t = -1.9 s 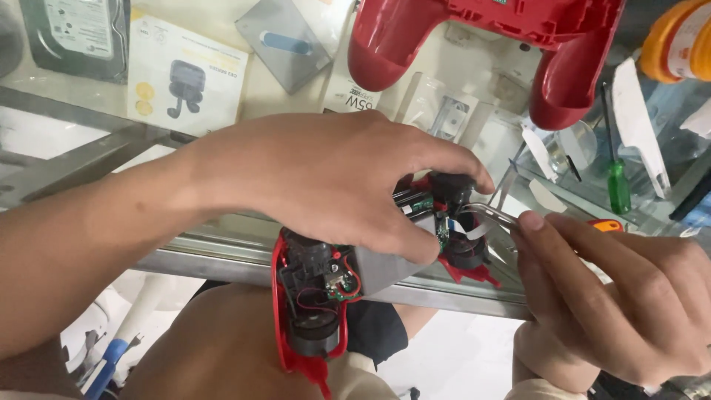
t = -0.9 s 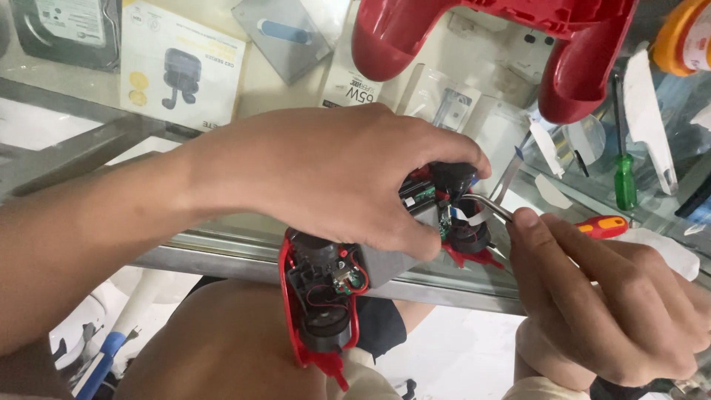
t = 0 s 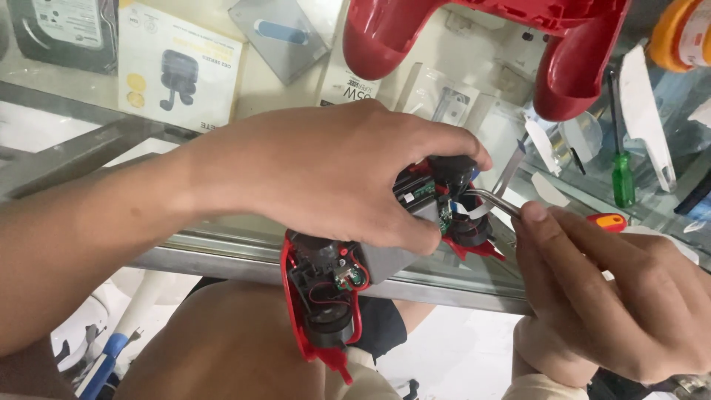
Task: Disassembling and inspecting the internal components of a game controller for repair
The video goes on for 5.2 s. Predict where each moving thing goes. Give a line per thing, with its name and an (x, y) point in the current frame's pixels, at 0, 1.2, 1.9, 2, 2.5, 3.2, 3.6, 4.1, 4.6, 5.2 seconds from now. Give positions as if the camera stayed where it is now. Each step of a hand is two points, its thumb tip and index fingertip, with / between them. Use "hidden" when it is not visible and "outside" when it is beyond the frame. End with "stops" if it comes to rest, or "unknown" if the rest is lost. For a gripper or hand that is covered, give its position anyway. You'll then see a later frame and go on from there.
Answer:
curved metal tweezers: (509, 209) (660, 215) outside outside outside outside outside (658, 151) (629, 185) (531, 205)
left hand: (438, 241)/(476, 165) (439, 252)/(488, 189) (417, 256)/(475, 181) (417, 257)/(474, 184) (415, 261)/(473, 184) (419, 263)/(474, 185) (420, 263)/(474, 186) (422, 266)/(475, 175) (421, 253)/(477, 184) (426, 249)/(479, 178)
right hand: (528, 195)/(538, 215) (648, 204)/(638, 200) outside outside outside outside outside (638, 130)/(633, 112) (637, 199)/(635, 163) (545, 203)/(537, 206)

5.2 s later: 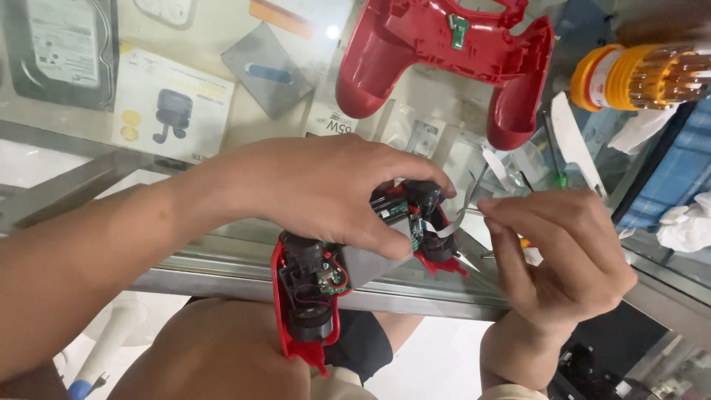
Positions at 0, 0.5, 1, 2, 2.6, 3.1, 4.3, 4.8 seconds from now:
opened red game controller with exposed circuit board: (362, 256) (362, 257) (361, 257) (360, 258) (360, 258) (371, 261) (371, 262) (376, 264)
curved metal tweezers: (489, 213) (494, 226) (489, 228) (512, 239) (505, 239) (519, 243) hidden hidden
left hand: (407, 252)/(447, 194) (406, 254)/(445, 190) (405, 257)/(445, 194) (403, 257)/(444, 195) (403, 256)/(443, 192) (416, 264)/(456, 202) (412, 254)/(448, 189) (418, 280)/(455, 205)
right hand: (498, 211)/(493, 214) (504, 220)/(504, 222) (505, 227)/(500, 231) (517, 230)/(518, 230) (518, 234)/(513, 233) (536, 238)/(528, 239) unknown

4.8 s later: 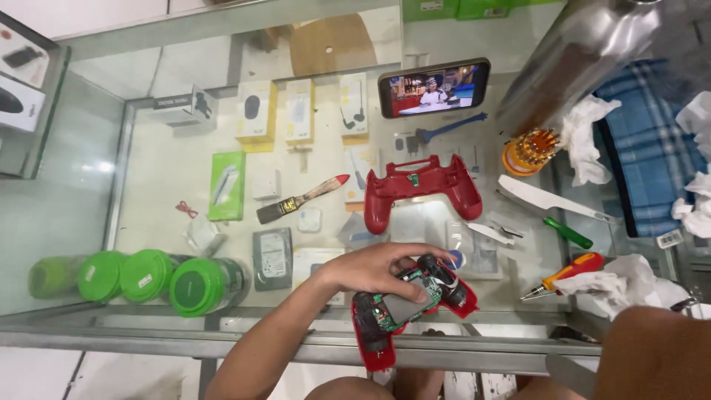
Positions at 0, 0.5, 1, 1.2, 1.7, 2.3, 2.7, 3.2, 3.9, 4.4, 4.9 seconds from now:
curved metal tweezers: hidden hidden (464, 233) (466, 240) (451, 257) (450, 258) (447, 260) (452, 259) (475, 257) (461, 257) (459, 257)
left hand: (425, 301)/(450, 258) (421, 296)/(449, 253) (422, 290)/(454, 256) (420, 288)/(452, 253) (419, 285)/(450, 250) (419, 284)/(450, 250) (421, 288)/(451, 252) (419, 284)/(450, 250) (419, 287)/(451, 251) (418, 285)/(453, 251) (416, 282)/(452, 247)

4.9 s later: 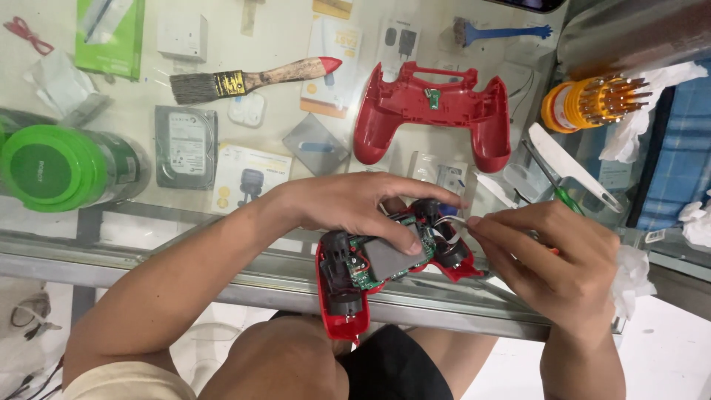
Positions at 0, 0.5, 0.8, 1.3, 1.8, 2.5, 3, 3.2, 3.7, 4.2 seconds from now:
left hand: (419, 248)/(462, 205) (420, 245)/(466, 196) (421, 244)/(467, 193) (420, 246)/(471, 200) (418, 246)/(472, 200) (416, 247)/(470, 203) (416, 250)/(470, 204) (418, 249)/(466, 206) (418, 251)/(436, 202) (418, 253)/(437, 204)
right hand: (476, 229)/(476, 225) (477, 224)/(478, 225) (476, 223)/(481, 230) (473, 220)/(485, 233) stops

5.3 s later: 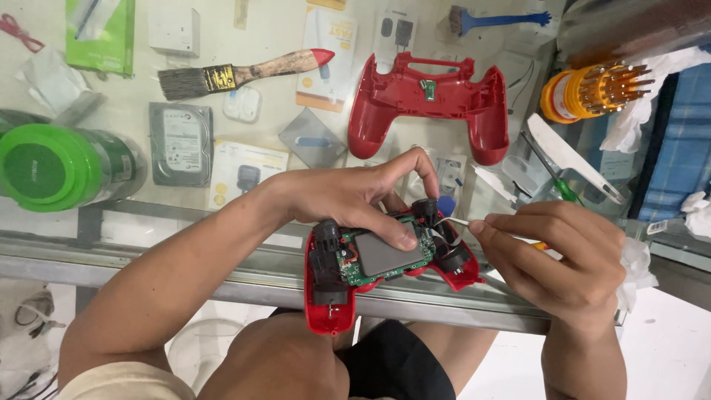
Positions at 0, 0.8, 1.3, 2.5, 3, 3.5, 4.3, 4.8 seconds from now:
opened red game controller with exposed circuit board: (387, 251) (433, 287) (389, 291) (391, 298) stops
curved metal tweezers: (478, 226) (593, 228) (499, 241) (462, 241) stops
left hand: (413, 247)/(433, 201) (450, 267)/(441, 220) (406, 273)/(398, 226) (408, 279)/(405, 230) stops
right hand: (473, 223)/(488, 236) (577, 230)/(611, 234) (520, 244)/(510, 243) (492, 251)/(464, 244) (479, 245)/(465, 248) (478, 248)/(462, 244) stops

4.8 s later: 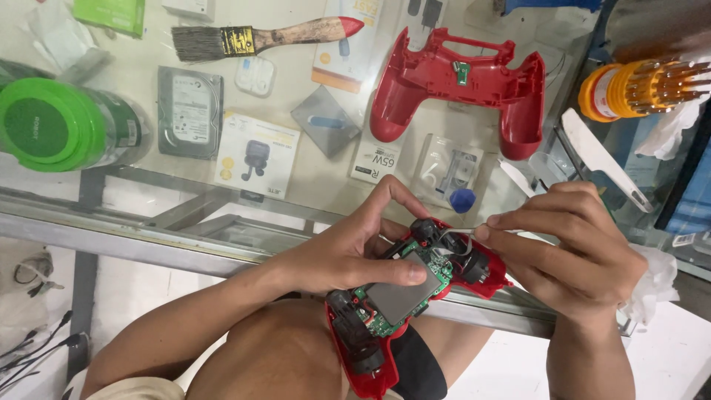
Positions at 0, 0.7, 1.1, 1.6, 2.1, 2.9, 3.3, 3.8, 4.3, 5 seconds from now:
left hand: (421, 273)/(422, 223) (421, 275)/(421, 224) (420, 274)/(421, 227) (420, 275)/(422, 230) (420, 276)/(423, 230) (422, 277)/(423, 232) (422, 278)/(427, 235) (423, 278)/(424, 237) (423, 281)/(428, 237) (424, 280)/(421, 240)

